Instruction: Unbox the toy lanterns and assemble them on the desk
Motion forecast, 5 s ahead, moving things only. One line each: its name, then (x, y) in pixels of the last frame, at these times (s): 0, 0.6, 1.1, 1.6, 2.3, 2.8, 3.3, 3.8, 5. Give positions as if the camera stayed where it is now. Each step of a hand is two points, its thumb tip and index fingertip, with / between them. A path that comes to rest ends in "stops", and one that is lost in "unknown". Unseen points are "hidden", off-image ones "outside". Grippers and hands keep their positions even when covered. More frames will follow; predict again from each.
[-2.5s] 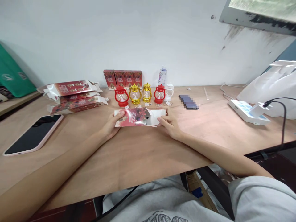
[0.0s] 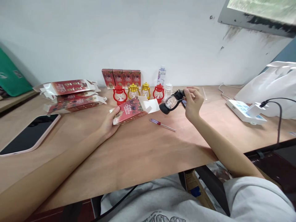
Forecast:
red printed cardboard box: (131, 110) (132, 109) (138, 119) (139, 119) (139, 117) (137, 126) (135, 124) (132, 120) (131, 121)
black toy lantern: (172, 102) (171, 110) stops
left hand: (121, 107)/(125, 108) (119, 105)/(125, 106) (130, 117)/(125, 110) (139, 135)/(138, 119) (134, 128)/(142, 121) (143, 136)/(144, 120) (142, 136)/(145, 121) (141, 132)/(147, 123) (141, 130)/(149, 125)
right hand: (186, 89)/(183, 93) (175, 96)/(175, 98) (153, 127)/(154, 118) (146, 132)/(145, 115) (154, 130)/(153, 115) (148, 137)/(148, 124) (145, 140)/(145, 129) (145, 137)/(149, 132) (146, 139)/(152, 134)

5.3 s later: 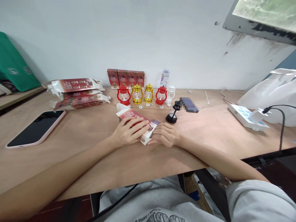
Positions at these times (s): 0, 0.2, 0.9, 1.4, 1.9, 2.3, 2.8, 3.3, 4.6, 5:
red printed cardboard box: (136, 124) (138, 127) (134, 126) (132, 122) (139, 125) (140, 127) (139, 124) (138, 125) (76, 88) (73, 84)
black toy lantern: (173, 112) (173, 112) (173, 112) (173, 112) (173, 112) (173, 112) (173, 112) (173, 112) (173, 112) (164, 117)
left hand: (144, 135)/(149, 127) (144, 141)/(148, 128) (146, 138)/(149, 126) (144, 132)/(146, 124) (143, 132)/(142, 114) (143, 133)/(142, 115) (141, 131)/(139, 113) (143, 132)/(139, 117) (97, 94)/(95, 86) (130, 120)/(132, 110)
right hand: (149, 142)/(152, 138) (150, 141)/(150, 138) (153, 142)/(159, 137) (146, 139)/(148, 119) (151, 136)/(149, 129) (151, 138)/(154, 134) (154, 134)/(149, 128) (149, 140)/(152, 125) (169, 110)/(184, 99) unknown

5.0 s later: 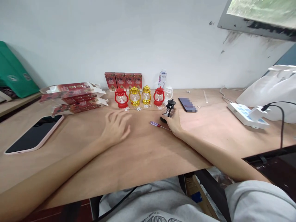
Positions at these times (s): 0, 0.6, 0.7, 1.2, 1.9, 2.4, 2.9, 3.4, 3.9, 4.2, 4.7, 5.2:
black toy lantern: (162, 118) (147, 127) (146, 125) (146, 126) (144, 130) (145, 130) (142, 131) (143, 125) (144, 124) (147, 121) (147, 122) (146, 125)
thin wire lantern handle: hidden hidden hidden (127, 123) (128, 125) (127, 125) (127, 125) (124, 124) (127, 127) (117, 115) (123, 116) (123, 117)
left hand: (127, 122)/(129, 113) (138, 133)/(138, 132) (137, 134)/(137, 134) (129, 117)/(128, 124) (130, 122)/(126, 130) (130, 123)/(126, 131) (130, 121)/(128, 130) (127, 116)/(124, 124) (128, 119)/(126, 125) (118, 110)/(119, 115) (123, 120)/(126, 115) (130, 124)/(130, 118)

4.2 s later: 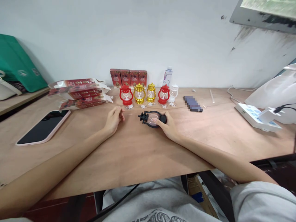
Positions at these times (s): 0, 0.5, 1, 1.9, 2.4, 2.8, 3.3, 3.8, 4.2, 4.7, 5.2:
black toy lantern: (152, 119) (152, 120) (151, 123) (145, 124) (126, 109) (122, 108) (132, 116) (133, 116) (132, 113) (135, 118) (138, 124)
small purple and red screwdriver: (176, 130) (176, 130) (176, 130) (176, 130) (176, 130) (176, 130) (153, 126) (167, 106) (166, 112) (160, 115) (155, 125)
small white battery cover: hidden hidden (161, 119) (139, 110) (129, 105) (122, 104) (136, 115) (137, 115) (136, 110) (145, 117) (145, 126)
left hand: (122, 107)/(124, 112) (127, 117)/(130, 112) (134, 122)/(134, 115) (143, 131)/(142, 120) (134, 118)/(129, 109) (133, 119)/(130, 111) (137, 124)/(133, 114) (138, 124)/(134, 114) (138, 122)/(133, 113) (137, 124)/(133, 113) (138, 127)/(137, 117)
right hand: (154, 119)/(158, 118) (156, 125)/(159, 114) (151, 128)/(161, 117) (158, 122)/(157, 125) (147, 108)/(149, 112) (135, 111)/(130, 113) (153, 130)/(156, 126) (166, 107)/(171, 106) (165, 107)/(164, 106) (161, 113)/(155, 114) (152, 125)/(149, 125)

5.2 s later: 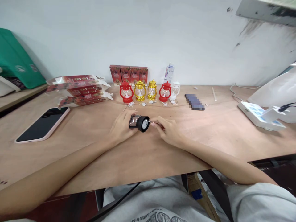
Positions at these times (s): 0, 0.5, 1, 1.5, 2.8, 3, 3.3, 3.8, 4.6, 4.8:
black toy lantern: (139, 122) (139, 123) (141, 126) (140, 128) (140, 126) (140, 125) (140, 125) (141, 128) (142, 129) (140, 123)
small purple and red screwdriver: (156, 123) (155, 123) (156, 128) (155, 130) (156, 128) (157, 127) (157, 126) (159, 125) (132, 105) (151, 109)
small white battery cover: (145, 124) (145, 123) (145, 126) (144, 127) (144, 126) (145, 125) (144, 125) (147, 128) (128, 113) hidden
left hand: (138, 125)/(138, 115) (139, 127)/(142, 117) (143, 132)/(143, 122) (142, 132)/(143, 124) (143, 130)/(142, 122) (144, 129)/(142, 121) (143, 129)/(142, 121) (143, 130)/(144, 123) (142, 130)/(145, 123) (142, 126)/(142, 118)
right hand: (153, 123)/(150, 124) (154, 123)/(147, 123) (146, 132)/(147, 126) (143, 138)/(148, 129) (144, 136)/(149, 128) (144, 135)/(150, 128) (145, 133)/(150, 127) (148, 127)/(148, 128) (130, 109)/(133, 107) (148, 110)/(149, 109)

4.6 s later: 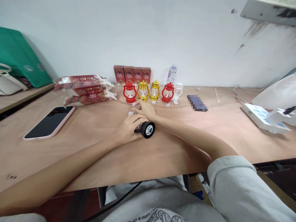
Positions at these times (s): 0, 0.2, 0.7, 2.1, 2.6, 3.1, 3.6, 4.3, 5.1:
black toy lantern: (145, 129) (143, 123) stops
small purple and red screwdriver: (136, 105) (154, 109) (158, 118) (175, 129) hidden hidden hidden hidden hidden
left hand: (146, 130)/(148, 123) (145, 125)/(145, 118) (143, 124)/(144, 117) (143, 125)/(144, 119) stops
right hand: (134, 109)/(136, 107) (151, 110)/(152, 109) (154, 117)/(155, 115) (148, 123)/(151, 125) (149, 123)/(149, 125) (149, 125)/(149, 126) stops

